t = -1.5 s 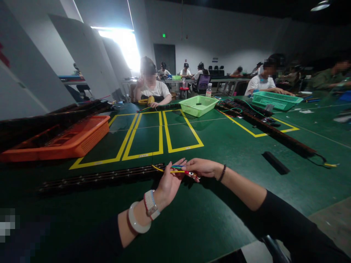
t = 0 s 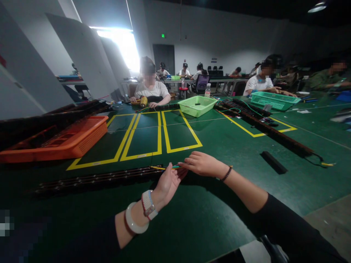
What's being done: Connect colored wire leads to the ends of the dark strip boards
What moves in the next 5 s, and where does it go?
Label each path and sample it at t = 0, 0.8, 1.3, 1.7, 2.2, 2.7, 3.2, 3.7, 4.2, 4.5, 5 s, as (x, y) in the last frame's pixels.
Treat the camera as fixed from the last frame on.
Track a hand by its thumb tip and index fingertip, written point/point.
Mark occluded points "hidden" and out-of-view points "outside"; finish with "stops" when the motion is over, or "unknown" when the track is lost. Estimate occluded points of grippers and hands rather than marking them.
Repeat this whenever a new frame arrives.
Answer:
right hand: (189, 168)/(180, 164) (187, 186)/(180, 186) (186, 175)/(180, 174) (186, 164)/(183, 161) (184, 161)/(184, 160) (183, 166)/(182, 165) (188, 178)/(186, 167) (189, 178)/(191, 176) (187, 171)/(185, 166) (186, 162)/(183, 160) (185, 161)/(182, 158)

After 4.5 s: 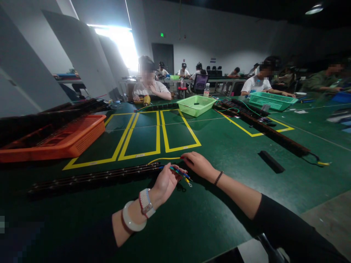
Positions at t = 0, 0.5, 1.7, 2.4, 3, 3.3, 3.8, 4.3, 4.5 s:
left hand: (173, 164)/(177, 166) (173, 163)/(177, 166) (171, 163)/(178, 166) (176, 164)/(180, 167) (175, 164)/(179, 167) (176, 163)/(182, 165) (186, 169)/(191, 181) (192, 174)/(194, 188) (192, 175)/(194, 190)
right hand: (185, 162)/(181, 160) (183, 160)/(180, 158) (188, 190)/(187, 182) (189, 161)/(189, 161) (188, 183)/(185, 171) (188, 169)/(181, 166) (186, 171)/(189, 173) (182, 164)/(178, 157) (174, 170)/(171, 156)

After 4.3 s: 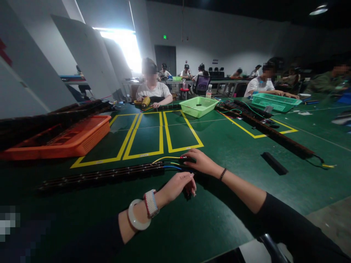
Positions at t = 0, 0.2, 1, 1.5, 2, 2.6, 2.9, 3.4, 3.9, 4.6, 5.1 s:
left hand: (195, 173)/(197, 188) (196, 175)/(197, 189) (183, 163)/(193, 174) (177, 162)/(181, 164) (178, 162)/(183, 163) (178, 163)/(184, 160) (177, 159)/(184, 162) (177, 162)/(182, 165) stops
right hand: (185, 164)/(181, 157) (177, 169)/(174, 156) (181, 164)/(178, 166) (180, 166)/(178, 165) (185, 177)/(183, 169) (190, 177)/(189, 174) (188, 170)/(185, 166) (188, 156)/(184, 153) (187, 162)/(182, 159) (190, 183)/(192, 177) (191, 159)/(190, 158)

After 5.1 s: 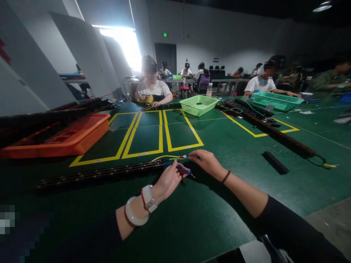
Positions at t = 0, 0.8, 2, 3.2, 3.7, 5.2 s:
left hand: (178, 161)/(183, 165) (178, 163)/(182, 166) (187, 166)/(191, 177) (190, 170)/(193, 181) (181, 163)/(188, 171) (176, 162)/(179, 165)
right hand: (190, 159)/(189, 157) (188, 178)/(187, 168) (189, 170)/(187, 171) (174, 167)/(177, 165) (180, 162)/(180, 164) (178, 173)/(176, 169)

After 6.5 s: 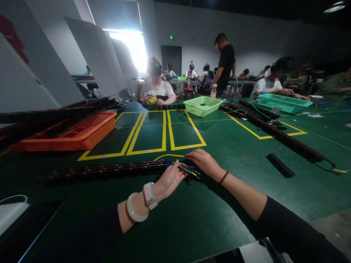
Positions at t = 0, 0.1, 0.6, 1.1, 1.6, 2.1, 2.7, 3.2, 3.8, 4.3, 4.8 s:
dark strip board with colored wire leads: (111, 170) (111, 170) (111, 170) (111, 170) (111, 170) (111, 170) (111, 170) (111, 170) (111, 170) (109, 170) (123, 148)
left hand: (180, 161)/(184, 164) (179, 161)/(184, 164) (180, 162)/(185, 163) (180, 161)/(187, 163) (180, 162)/(186, 167) (180, 162)/(184, 167) (182, 161)/(189, 167) (188, 166)/(193, 175) (191, 167)/(195, 179) (193, 172)/(196, 183) (191, 171)/(195, 182)
right hand: (189, 159)/(186, 157) (189, 159)/(185, 157) (189, 160)/(187, 158) (191, 175)/(188, 173) (192, 165)/(187, 164) (191, 169)/(188, 163) (192, 165)/(186, 163) (190, 171)/(191, 174) (173, 167)/(167, 154) (161, 172)/(160, 159) (171, 145)/(169, 134)

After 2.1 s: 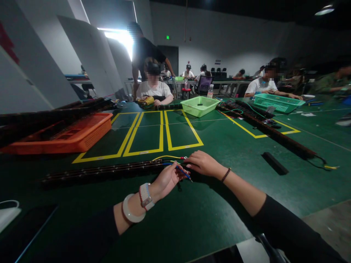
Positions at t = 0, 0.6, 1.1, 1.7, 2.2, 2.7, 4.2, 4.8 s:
dark strip board with colored wire leads: (107, 172) (107, 172) (107, 172) (107, 172) (105, 172) (119, 150) (178, 116) (174, 117)
left hand: (178, 162)/(182, 167) (179, 162)/(187, 167) (185, 166)/(191, 175) (188, 167)/(193, 179) (190, 172)/(193, 183) (189, 171)/(193, 182) (188, 169)/(191, 180) (189, 171)/(191, 179)
right hand: (188, 168)/(185, 163) (189, 165)/(183, 163) (188, 171)/(188, 174) (171, 167)/(165, 155) (158, 172)/(158, 159) (168, 145)/(166, 134) (187, 110)/(193, 103) (177, 136)/(176, 133)

